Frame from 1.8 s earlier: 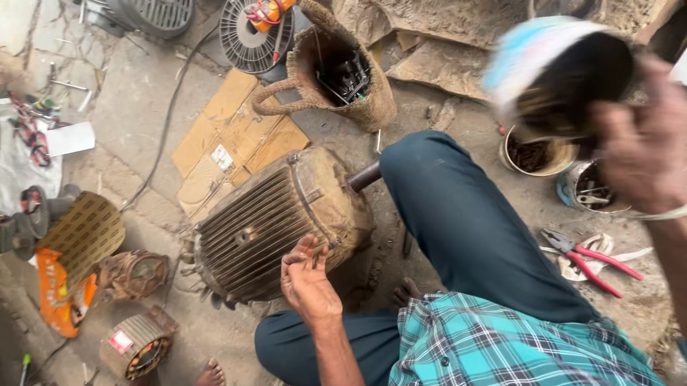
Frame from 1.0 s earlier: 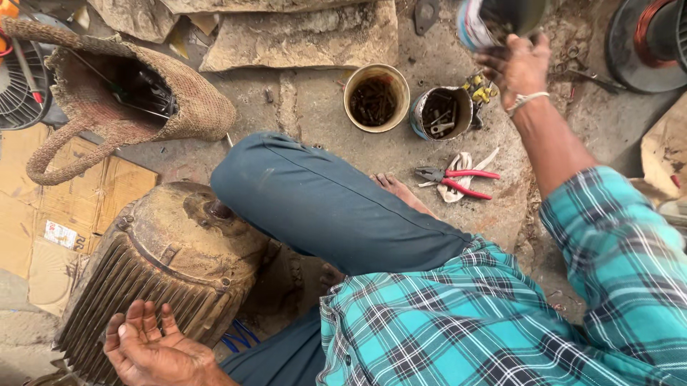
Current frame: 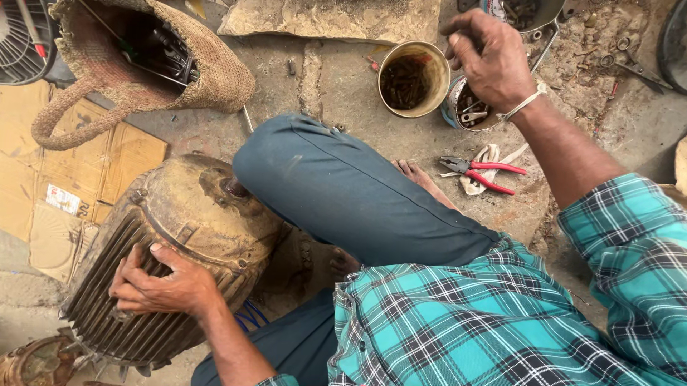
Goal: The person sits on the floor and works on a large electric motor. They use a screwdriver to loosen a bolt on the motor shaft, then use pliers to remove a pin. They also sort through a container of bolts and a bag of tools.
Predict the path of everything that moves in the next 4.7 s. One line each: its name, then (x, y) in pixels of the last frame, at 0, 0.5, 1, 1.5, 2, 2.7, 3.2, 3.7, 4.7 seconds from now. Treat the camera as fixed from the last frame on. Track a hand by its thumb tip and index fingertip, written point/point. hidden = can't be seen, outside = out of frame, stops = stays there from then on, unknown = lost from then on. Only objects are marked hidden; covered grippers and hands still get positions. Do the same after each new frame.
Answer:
cream tin of bolts: (413, 79) (413, 79) (413, 79) (413, 79) (413, 79) (242, 244) outside outside outside
left hand: (152, 246)/(142, 253) (155, 248)/(148, 254) (151, 251)/(146, 259) (158, 251)/(152, 260) (149, 253)/(142, 262) (192, 341)/(191, 286) outside outside outside/(210, 377)
right hand: (456, 39)/(447, 32) (400, 82)/(397, 82) (428, 66)/(433, 66) (407, 89)/(407, 90) (427, 81)/(453, 48) (290, 275)/(244, 229) outside/(204, 378) (274, 385)/outside outside/(224, 352)

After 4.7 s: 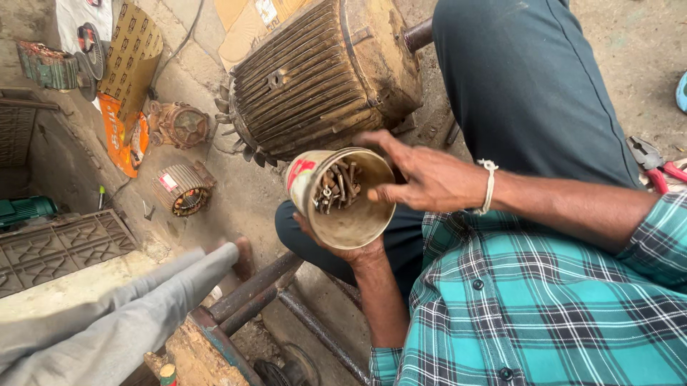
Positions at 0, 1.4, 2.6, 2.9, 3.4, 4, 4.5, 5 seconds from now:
cream tin of bolts: (342, 196) (346, 199) outside stops
left hand: (302, 210)/(318, 166) (306, 208)/(317, 173) (342, 5)/(328, 9) (345, 2)/(333, 9) (343, 1)/(333, 5) (332, 4)/(320, 9) (332, 3)/(322, 7) (336, 3)/(327, 7)
right hand: (377, 192)/(360, 142) (393, 193)/(365, 144) (610, 75)/(608, 69) outside outside (560, 44)/outside outside (546, 14)/(563, 13)

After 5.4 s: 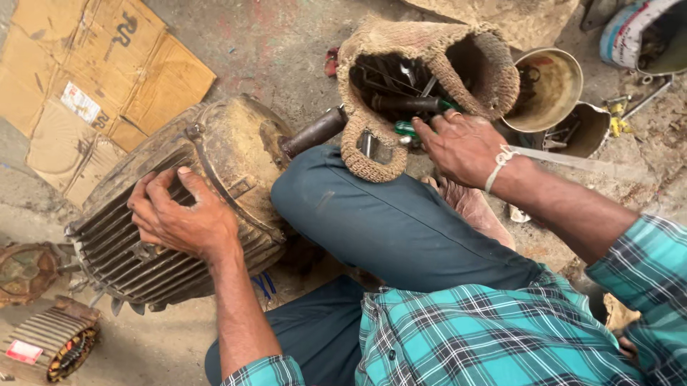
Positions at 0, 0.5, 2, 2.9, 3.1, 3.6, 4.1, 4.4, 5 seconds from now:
long green-handled screwdriver: (515, 151) (512, 117) stops
green-handled screwdriver: hidden hidden hidden hidden hidden (451, 130) (506, 136) (500, 130) (563, 128)
right hand: (428, 143)/(420, 115) (457, 50)/(482, 31) (424, 85)/(439, 93) (448, 99)/(445, 85) (458, 108)/(459, 93) (482, 142)/(490, 135) (526, 149)/(544, 134) (498, 149)/(483, 121) (478, 129)/(479, 125)

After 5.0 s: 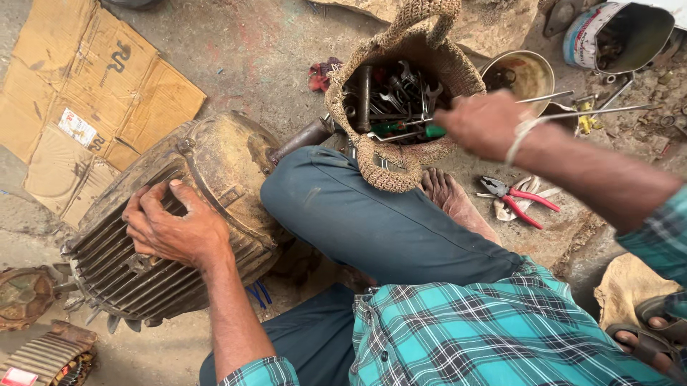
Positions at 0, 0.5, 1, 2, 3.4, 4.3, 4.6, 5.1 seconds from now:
green-handled screwdriver: (537, 119) (513, 106) stops
left hand: (179, 183)/(167, 189) (176, 184)/(162, 190) (177, 183)/(165, 190) (174, 187)/(162, 194) (160, 192)/(150, 197) stops
right hand: (458, 126)/(460, 122) (354, 105)/(355, 96) (416, 127)/(406, 114) (405, 119)/(388, 110) (414, 126)/(404, 117) (395, 145)/(405, 145) (399, 149)/(398, 146) (397, 140)/(398, 140)

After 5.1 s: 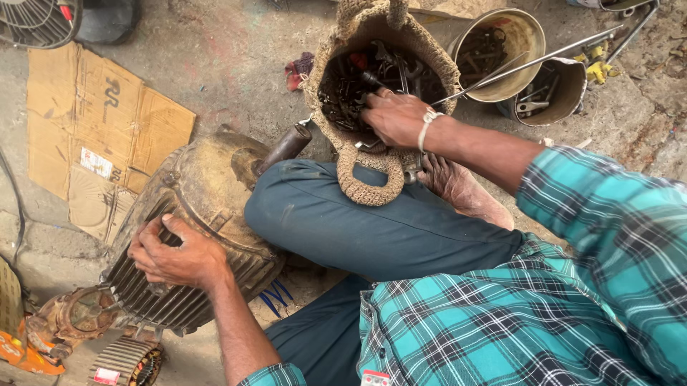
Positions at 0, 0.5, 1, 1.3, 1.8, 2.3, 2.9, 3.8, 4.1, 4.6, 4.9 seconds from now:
woven jute tool bag: (381, 86) (381, 86) (381, 86) (381, 86) (381, 86) (381, 86) (381, 86) (377, 72) (338, 92) (296, 101) (330, 80)
left hand: (170, 218)/(163, 225) (163, 220)/(156, 225) (161, 215)/(154, 222) (163, 218)/(157, 222) (167, 220)/(158, 226) (171, 219)/(162, 226) (198, 215)/(192, 221) (190, 238)/(183, 246) (187, 237)/(178, 244) stops
right hand: (379, 122)/(381, 122) (352, 114)/(341, 106) (380, 113)/(389, 106) (376, 114)/(385, 107) (355, 96)/(370, 93) (409, 60)/(407, 54) (444, 120)/(459, 85) (455, 89)/(459, 50) (416, 94)/(404, 55) (360, 65)/(336, 29) (393, 49)/(384, 2)

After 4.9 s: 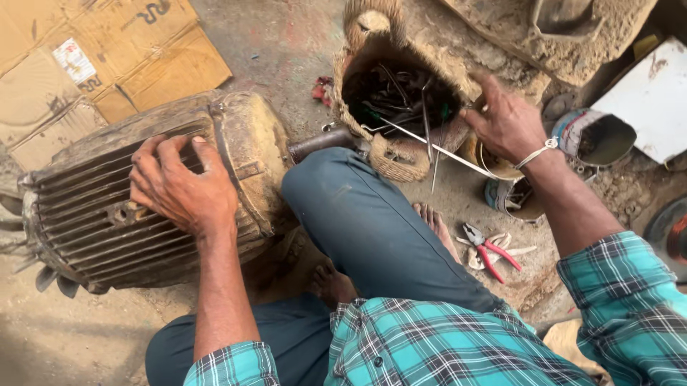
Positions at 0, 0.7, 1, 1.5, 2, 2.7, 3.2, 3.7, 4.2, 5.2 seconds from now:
woven jute tool bag: (406, 102) (391, 117) (394, 120) (416, 132) (412, 120) (422, 137) (417, 122) stops
left hand: (200, 146)/(187, 142) (209, 152)/(193, 154) (211, 150)/(191, 150) (202, 130)/(187, 131) (205, 129)/(190, 129) (205, 123)/(192, 120) (202, 117)/(189, 115) stops
right hand: (468, 108)/(478, 76) (420, 181)/(402, 163) (430, 176)/(407, 170) (474, 192)/(454, 170) (398, 126)/(399, 99) (442, 173)/(443, 167) (429, 162)/(438, 155) (384, 125)/(388, 102) (427, 158)/(433, 159) (383, 141)/(388, 110)

